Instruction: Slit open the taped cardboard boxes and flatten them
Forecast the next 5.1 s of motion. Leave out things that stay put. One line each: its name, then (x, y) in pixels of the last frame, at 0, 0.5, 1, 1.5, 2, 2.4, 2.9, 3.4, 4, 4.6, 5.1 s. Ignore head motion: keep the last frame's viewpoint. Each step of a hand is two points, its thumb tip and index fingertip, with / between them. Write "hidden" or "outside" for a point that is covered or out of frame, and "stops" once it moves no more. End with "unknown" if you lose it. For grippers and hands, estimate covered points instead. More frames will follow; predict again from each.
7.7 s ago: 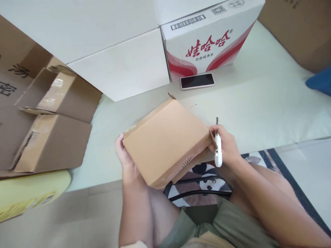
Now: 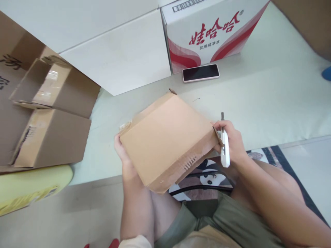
small brown cardboard box: (168, 142) (178, 134) (187, 129) (190, 129) (190, 124) (197, 114) (176, 109) (169, 106) (189, 97) (183, 103) (178, 107)
white utility knife: (224, 145) (241, 146) (259, 140) (262, 139) (246, 146) (243, 145) (223, 147) (214, 144) (226, 126) (237, 135) (229, 142)
right hand: (211, 141)/(214, 130) (219, 130)/(219, 126) (231, 118)/(226, 117) (234, 114)/(235, 114) (232, 123)/(231, 114) (234, 122)/(235, 116) (204, 141)/(210, 126) (201, 139)/(201, 129) (216, 118)/(224, 115) (217, 124)/(224, 122) (208, 134)/(213, 133)

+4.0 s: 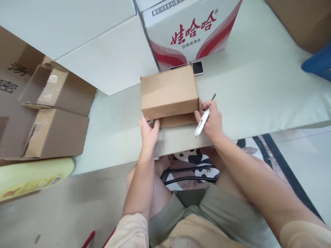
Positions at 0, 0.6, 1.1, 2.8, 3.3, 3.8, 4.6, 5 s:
small brown cardboard box: (170, 94) (165, 100) (161, 104) (166, 120) (173, 130) (179, 128) (195, 79) outside
white utility knife: (203, 120) (211, 128) (202, 134) (229, 116) (219, 114) (225, 112) (265, 128) outside
left hand: (157, 121)/(149, 115) (162, 123)/(152, 111) (176, 126)/(174, 121) (127, 107)/(140, 116) unknown
right hand: (195, 113)/(202, 110) (194, 118)/(200, 116) (185, 127)/(189, 126) (205, 109)/(212, 107) (200, 114)/(205, 105) (207, 103)/(217, 102) (230, 104)/(237, 107) outside

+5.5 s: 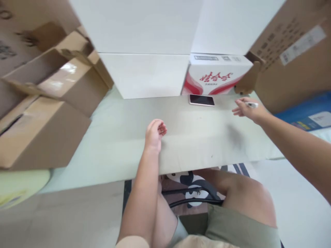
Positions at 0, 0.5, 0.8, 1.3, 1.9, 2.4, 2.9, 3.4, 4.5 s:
white utility knife: (252, 105) (104, 118) (33, 143) (93, 143) (230, 173) (268, 227) (255, 230) (264, 218) (216, 166)
small brown cardboard box: (41, 132) (41, 132) (46, 139) (81, 139) (196, 155) (177, 140) (185, 150) (196, 151) (173, 147)
left hand: (162, 122)/(161, 124) (113, 137)/(111, 142) (96, 141)/(95, 148) outside (185, 141)/(182, 142) (160, 123)/(156, 132) (179, 128)/(174, 139) (170, 128)/(167, 126) (155, 131)/(157, 124)
right hand: (235, 103)/(235, 104) (100, 121)/(89, 118) (28, 144)/(22, 142) (90, 135)/(87, 137) (210, 148)/(209, 152) (214, 154)/(210, 145) (229, 178)/(208, 182) (224, 184)/(217, 174) (204, 168)/(199, 162)

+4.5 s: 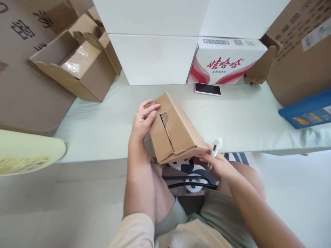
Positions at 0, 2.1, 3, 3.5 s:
white utility knife: (215, 150) (236, 184) (249, 138) (213, 130)
small brown cardboard box: (175, 131) (194, 120) (183, 145) (184, 147)
left hand: (158, 112)/(160, 107) (177, 111)/(185, 117) (172, 118)/(174, 112) (173, 118)/(176, 114)
right hand: (203, 151)/(199, 146) (210, 149)/(201, 149) (227, 121)/(211, 122) (187, 117)/(186, 121)

